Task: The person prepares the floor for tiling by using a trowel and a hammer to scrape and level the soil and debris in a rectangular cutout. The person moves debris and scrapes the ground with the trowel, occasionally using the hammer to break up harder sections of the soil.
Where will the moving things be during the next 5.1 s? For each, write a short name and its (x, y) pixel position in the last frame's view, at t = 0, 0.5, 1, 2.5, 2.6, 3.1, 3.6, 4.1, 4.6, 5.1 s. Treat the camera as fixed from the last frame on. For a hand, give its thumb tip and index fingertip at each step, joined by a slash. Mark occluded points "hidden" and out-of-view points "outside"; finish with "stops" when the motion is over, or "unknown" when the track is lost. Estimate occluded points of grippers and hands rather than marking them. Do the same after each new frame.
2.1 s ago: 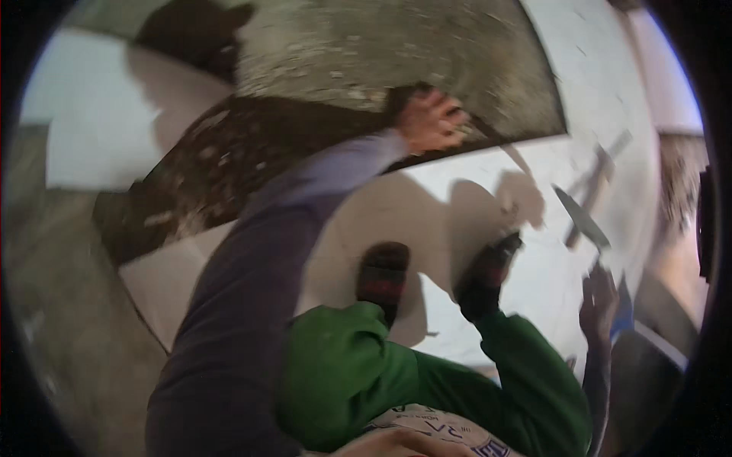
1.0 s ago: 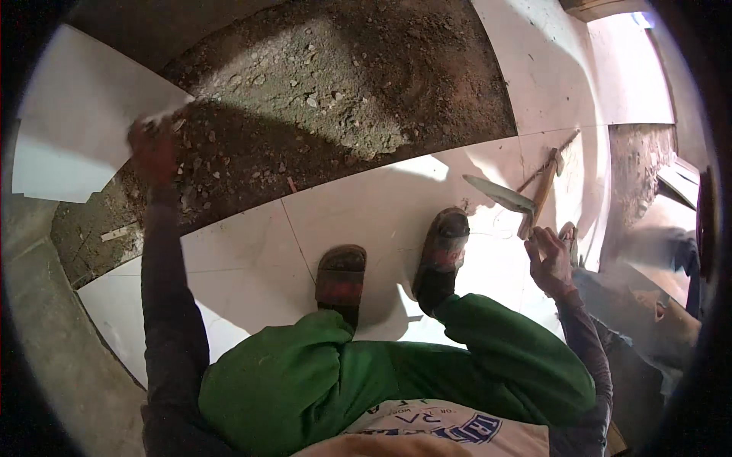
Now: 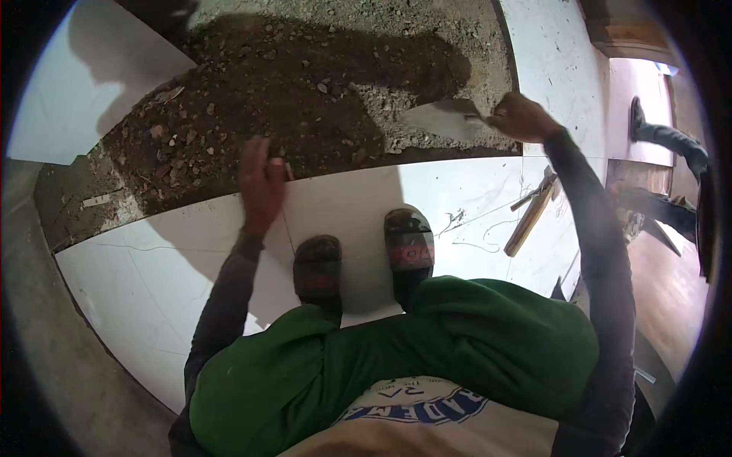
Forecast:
pointed steel trowel with wooden handle: (464, 120) (476, 118) (496, 103) (447, 74) (432, 102) (410, 142) (406, 127) (414, 48) (381, 1) outside
left hand: (279, 161)/(269, 142) (360, 158)/(350, 136) (365, 163)/(355, 149) (246, 134)/(232, 106) (283, 136)/(272, 104) (337, 106)/(333, 78) (268, 133)/(256, 106) (285, 98)/(272, 72) stops
right hand: (484, 117)/(495, 118) (484, 111)/(508, 114) (520, 114)/(531, 117) (467, 88)/(478, 100) (458, 97)/(467, 100) (446, 142)/(452, 138) (449, 137)/(444, 126) (439, 72)/(443, 69) (411, 12)/outside (400, 12)/outside

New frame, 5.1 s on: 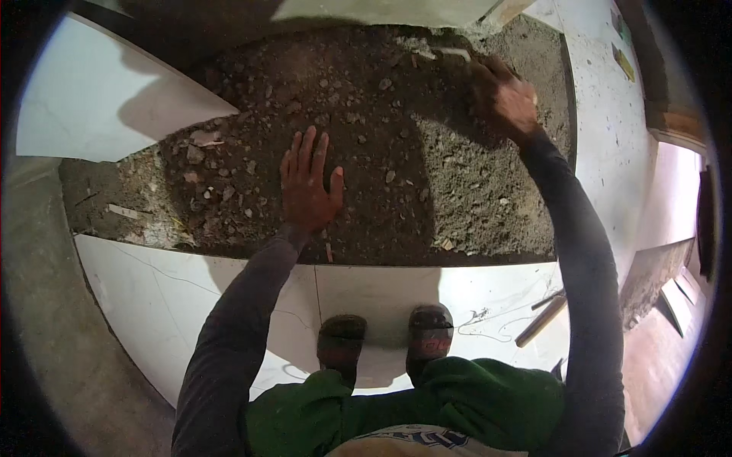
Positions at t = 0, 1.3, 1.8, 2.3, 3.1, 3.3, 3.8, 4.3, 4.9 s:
pointed steel trowel with wooden handle: (448, 51) (403, 34) (386, 18) (405, 40) (349, 57) (350, 54) (421, 146) (424, 139) (424, 139)
hammer with wooden handle: (546, 319) (546, 319) (546, 319) (546, 319) (546, 319) (546, 319) (546, 319) (557, 297) (551, 237)
right hand: (475, 84)/(471, 66) (436, 74)/(434, 56) (425, 71)/(417, 49) (433, 72)/(434, 59) (375, 96)/(377, 77) (392, 94)/(392, 72) (470, 174)/(479, 153) (538, 306)/(546, 309) (517, 254)/(518, 249)

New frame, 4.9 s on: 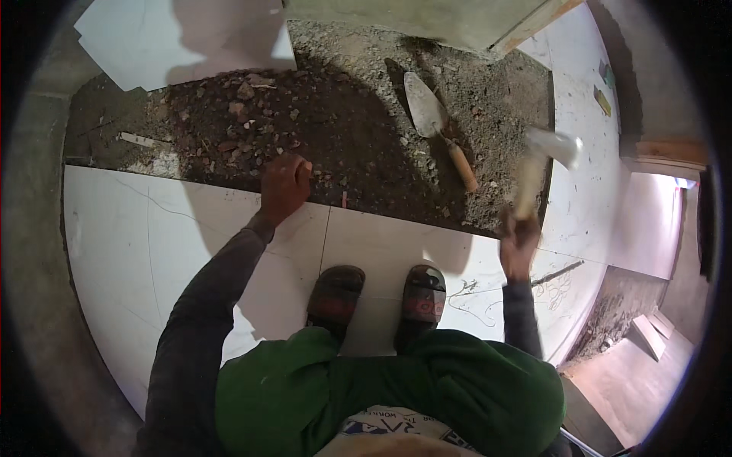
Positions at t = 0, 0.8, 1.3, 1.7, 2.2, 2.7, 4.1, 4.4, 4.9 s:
pointed steel trowel with wooden handle: (436, 126) (436, 126) (436, 126) (436, 126) (436, 126) (436, 126) (429, 137) (340, 177) (398, 124)
hammer with wooden handle: (534, 174) (369, 14) (374, 21) (364, 37) (374, 85) (366, 136) (300, 116) (280, 110) (299, 123)
left hand: (309, 168)/(302, 168) (307, 183)/(302, 178) (308, 182)/(302, 175) (307, 182)/(302, 176) (309, 182)/(303, 177) (311, 179)/(305, 172) (306, 151)/(290, 134) (282, 140)/(267, 126) (289, 165)/(278, 154)
right hand: (507, 212)/(507, 213) (369, 47)/(377, 47) (364, 59)/(377, 63) (360, 76)/(375, 81) (372, 114)/(388, 122) (381, 165)/(397, 163) (428, 175)/(433, 175) (368, 205)/(365, 211) (400, 147)/(396, 166)

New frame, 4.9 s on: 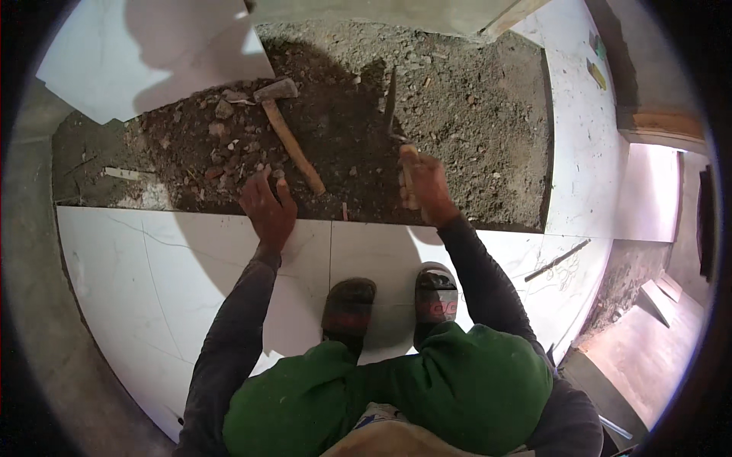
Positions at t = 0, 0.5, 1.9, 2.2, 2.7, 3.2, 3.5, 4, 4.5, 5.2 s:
pointed steel trowel with wooden handle: (392, 123) (372, 83) (448, 74) (383, 94) (417, 88) (441, 98) (453, 97) (424, 91) (455, 78) (473, 161)
right hand: (398, 149)/(394, 168) (405, 104)/(396, 122) (470, 97)/(452, 105) (421, 116)/(409, 134) (437, 112)/(425, 127) (450, 119)/(437, 135) (458, 122)/(443, 134) (428, 110)/(414, 126) (467, 104)/(452, 114) (461, 185)/(446, 193)

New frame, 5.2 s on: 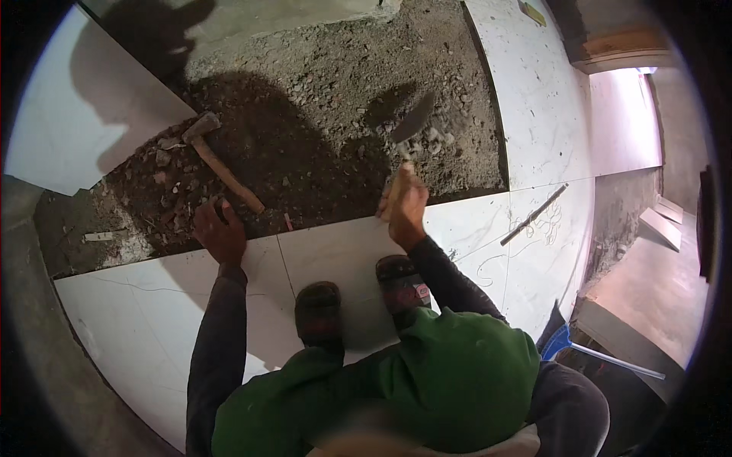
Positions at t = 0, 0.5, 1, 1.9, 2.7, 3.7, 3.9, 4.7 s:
pointed steel trowel with wooden handle: (409, 135) (322, 107) (330, 190) (372, 179) (443, 155) (473, 44) (476, 30) (489, 120)
left hand: (225, 206)/(214, 200) (225, 206)/(215, 198) (245, 180)/(224, 176) (280, 201)/(268, 178) (272, 162)/(274, 131) (358, 127)/(345, 100) (358, 127)/(344, 101) (393, 151)/(388, 122)
right hand: (397, 164)/(386, 176) (346, 133)/(344, 152) (352, 211)/(354, 228) (397, 207)/(394, 226) (455, 184)/(434, 203) (482, 71)/(487, 68) (474, 63)/(476, 58) (481, 158)/(486, 145)

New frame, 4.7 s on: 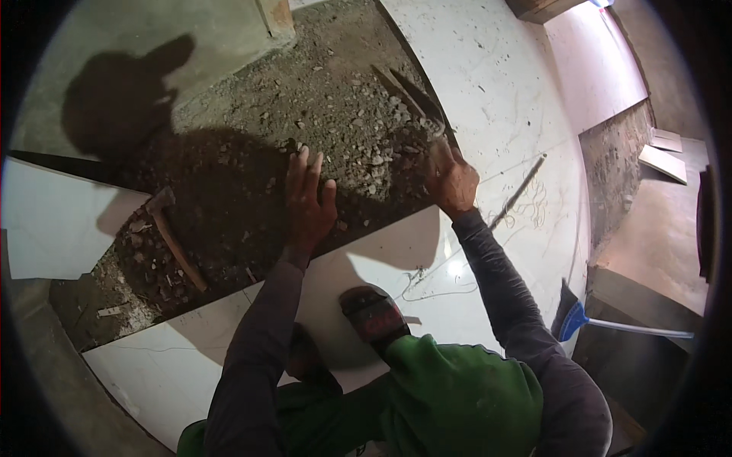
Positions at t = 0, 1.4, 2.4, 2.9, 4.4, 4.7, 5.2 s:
pointed steel trowel with wooden handle: (430, 114) (413, 148) (406, 184) (353, 205) (375, 140) (369, 176) (384, 186)
small heap of stone rubble: (380, 143) (380, 143) (363, 165) (336, 170) hidden hidden hidden
left hand: (330, 182)/(318, 154) (290, 132)/(270, 112) (376, 179)/(342, 145) (338, 167)/(321, 154) (337, 218)/(307, 194) (328, 208)/(295, 183) (341, 198)/(313, 169)
right hand: (432, 160)/(433, 144) (431, 185)/(428, 166) (410, 228)/(415, 218) (368, 239)/(366, 240) (407, 189)/(396, 168) (406, 217)/(396, 199) (405, 238)/(406, 221)

